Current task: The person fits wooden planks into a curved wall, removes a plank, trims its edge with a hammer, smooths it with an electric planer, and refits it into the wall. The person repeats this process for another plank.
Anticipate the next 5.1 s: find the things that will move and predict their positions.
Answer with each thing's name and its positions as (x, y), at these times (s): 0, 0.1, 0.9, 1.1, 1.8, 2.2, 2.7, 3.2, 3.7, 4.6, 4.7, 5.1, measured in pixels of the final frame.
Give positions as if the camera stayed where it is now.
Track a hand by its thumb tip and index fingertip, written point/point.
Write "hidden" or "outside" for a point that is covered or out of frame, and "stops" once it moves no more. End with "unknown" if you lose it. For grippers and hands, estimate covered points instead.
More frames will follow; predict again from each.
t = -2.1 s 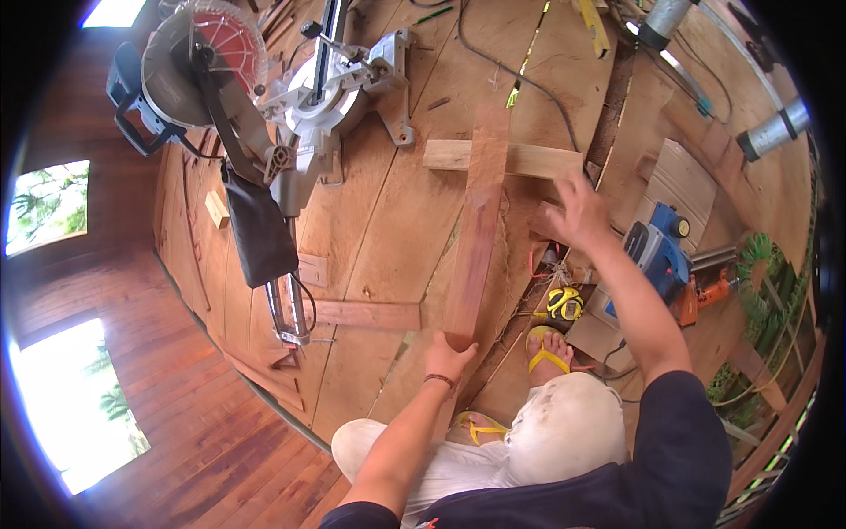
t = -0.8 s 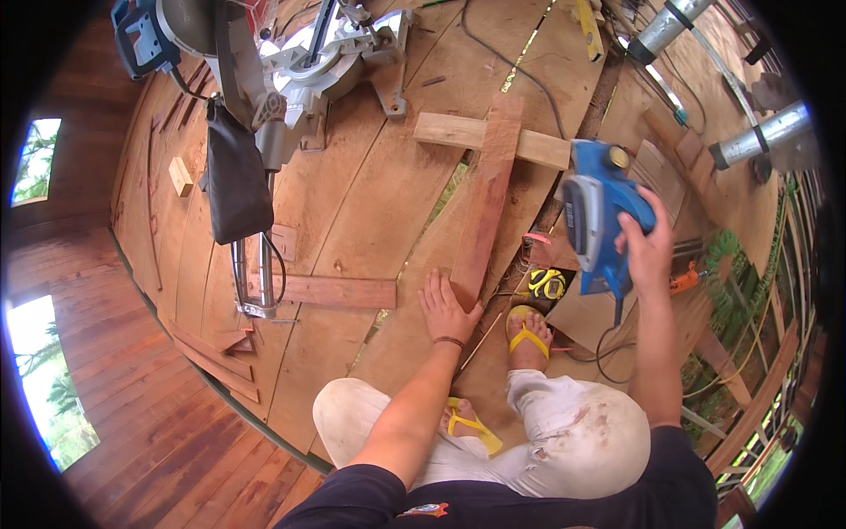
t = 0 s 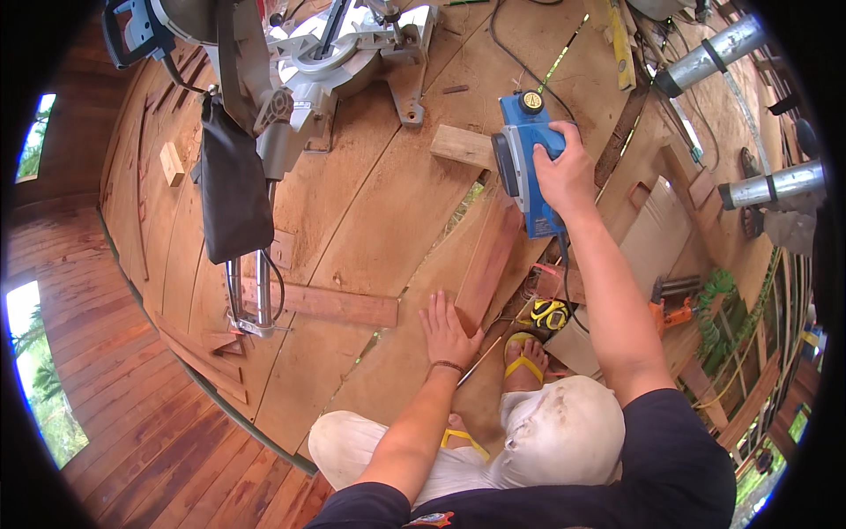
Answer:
blue electric planer: (531, 161) (530, 154) (531, 130) (533, 139) (531, 152) (524, 167) (536, 210) (533, 162) (534, 114) (542, 203) (543, 200) (539, 148)
right hand: (538, 144)/(551, 125) (536, 134)/(549, 115) (535, 101)/(548, 84) (537, 113)/(550, 97) (533, 129)/(543, 109) (531, 157)/(539, 137) (542, 208)/(550, 183) (538, 140)/(550, 120) (541, 82)/(554, 66) (544, 189)/(560, 168) (547, 195)/(562, 173) (545, 131)/(557, 115)

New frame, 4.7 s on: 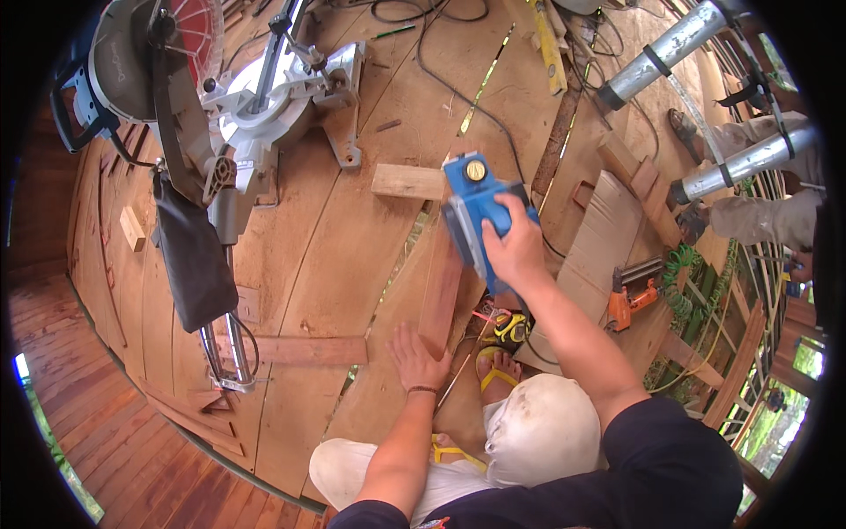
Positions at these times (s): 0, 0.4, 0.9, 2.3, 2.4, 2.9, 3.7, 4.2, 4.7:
blue electric planer: (485, 222) (474, 172) (463, 153) (480, 210) (477, 200) (471, 202) (473, 211) (460, 149) (467, 228)
right hand: (487, 217)/(500, 193) (478, 154)/(488, 136) (465, 123)/(478, 105) (487, 206)/(497, 184) (483, 193)/(493, 170) (478, 185)/(486, 162) (478, 196)/(485, 173) (459, 119)/(470, 101) (475, 218)/(484, 193)

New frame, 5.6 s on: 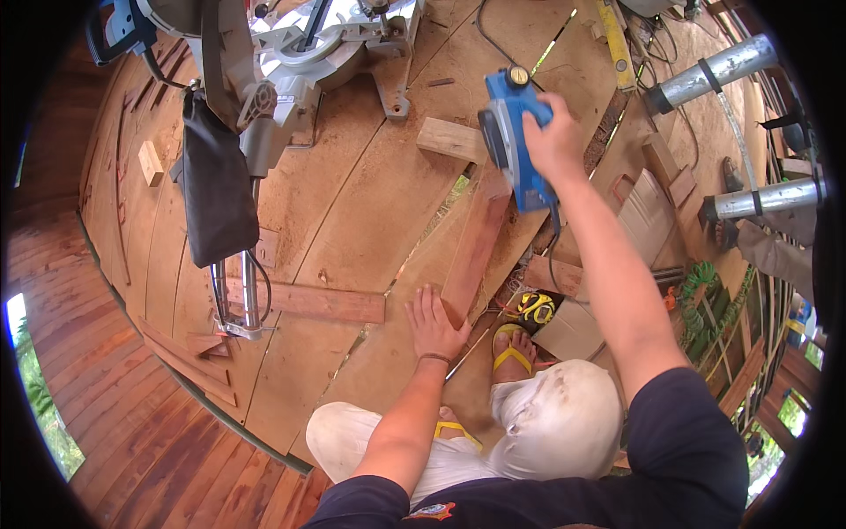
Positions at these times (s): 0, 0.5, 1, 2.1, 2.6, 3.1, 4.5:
blue electric planer: (520, 139) (527, 183) (541, 110) (637, 302) (547, 226) (513, 182) (528, 163)
long reddish wooden plank: (477, 243) (478, 241) (472, 242) (447, 228) (467, 237) (474, 241) (479, 232)
left hand: (465, 318)/(434, 290) (466, 318)/(436, 289) (461, 317)/(432, 288) (443, 299)/(414, 273) (466, 302)/(436, 287) (468, 304)/(440, 290) (465, 301)/(435, 266)
right hand: (528, 115)/(541, 100) (537, 164)/(547, 144) (558, 78)/(567, 75) (651, 314)/(659, 297) (558, 221)/(567, 198) (523, 171)/(527, 151) (540, 152)/(542, 133)

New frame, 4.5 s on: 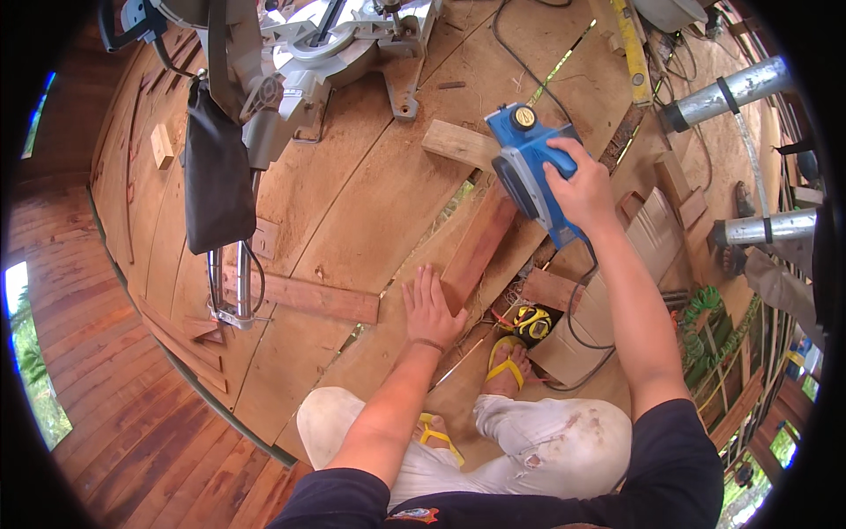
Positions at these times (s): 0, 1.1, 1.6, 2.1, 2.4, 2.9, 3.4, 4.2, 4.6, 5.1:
blue electric planer: (534, 173) (514, 135) (547, 185) (536, 117) (550, 186) (539, 106) (552, 147) (540, 172) (534, 166) (518, 158)
right hand: (547, 162)/(550, 143) (517, 111)/(520, 93) (562, 173)/(568, 155) (541, 91)/(546, 76) (562, 175)/(568, 157) (546, 77)/(552, 64) (563, 129)/(569, 114) (550, 167)/(554, 149) (543, 148)/(547, 129) (524, 142)/(528, 124)

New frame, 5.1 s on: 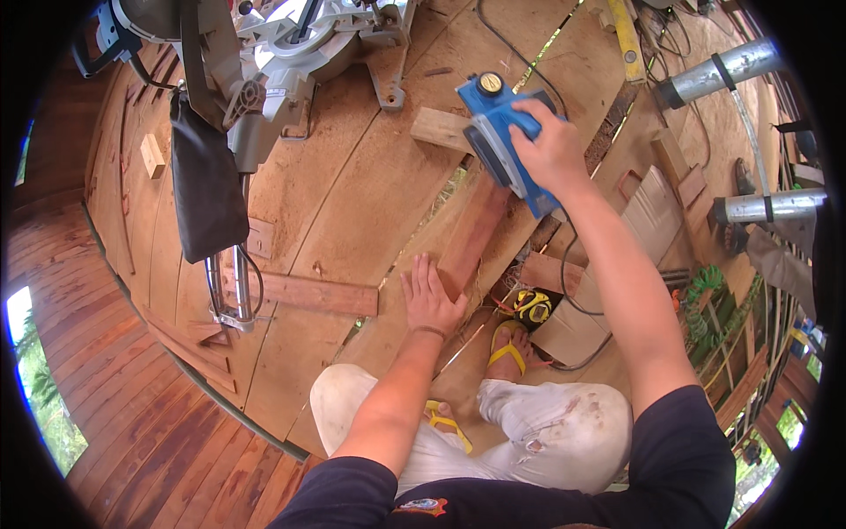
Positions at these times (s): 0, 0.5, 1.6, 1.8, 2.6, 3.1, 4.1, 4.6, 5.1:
blue electric planer: (509, 143) (541, 176) (513, 127) (547, 167) (546, 190) (518, 137) (628, 151) (548, 165) (536, 106)
right hand: (514, 126)/(517, 107) (556, 170)/(560, 149) (520, 111)/(523, 93) (556, 155)/(559, 135) (556, 182)/(558, 159) (525, 124)/(528, 107) (651, 140)/(657, 123) (557, 154)/(564, 136) (545, 81)/(549, 66)

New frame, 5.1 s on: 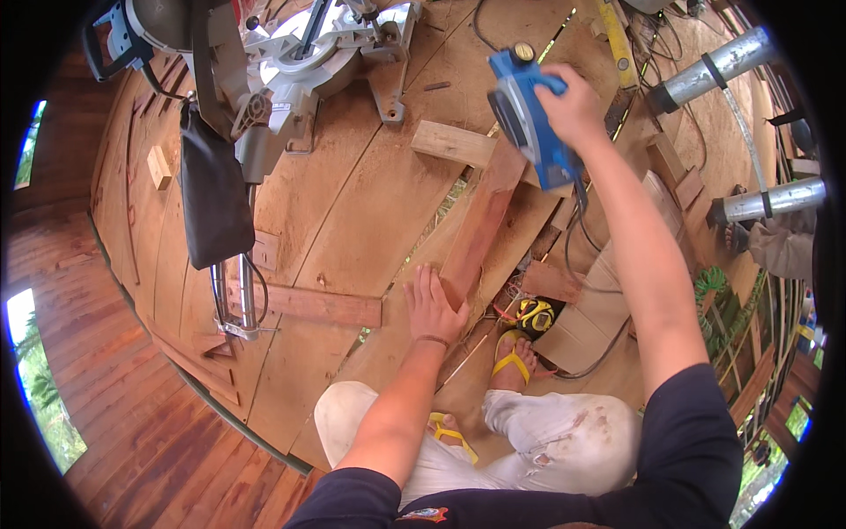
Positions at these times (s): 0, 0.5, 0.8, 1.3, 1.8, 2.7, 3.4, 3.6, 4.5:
blue electric planer: (531, 116) (516, 156) (570, 163) (640, 268) (596, 273) (525, 171) (555, 191) (539, 153) (523, 173)
long reddish wooden plank: (477, 235) (475, 236) (471, 235) (453, 217) (468, 222) (475, 235) (477, 239) (477, 238) hidden
left hand: (463, 300)/(432, 268) (463, 302)/(432, 269) (458, 300)/(430, 267) (437, 295)/(424, 266) (455, 294)/(426, 266) (461, 308)/(432, 283) stops
right hand: (540, 91)/(543, 77) (516, 140)/(523, 124) (593, 147)/(598, 134) (665, 276)/(670, 257) (610, 272)/(623, 252) (531, 163)/(535, 144) (564, 180)/(568, 162) (550, 141)/(554, 124) (535, 171)/(537, 151)

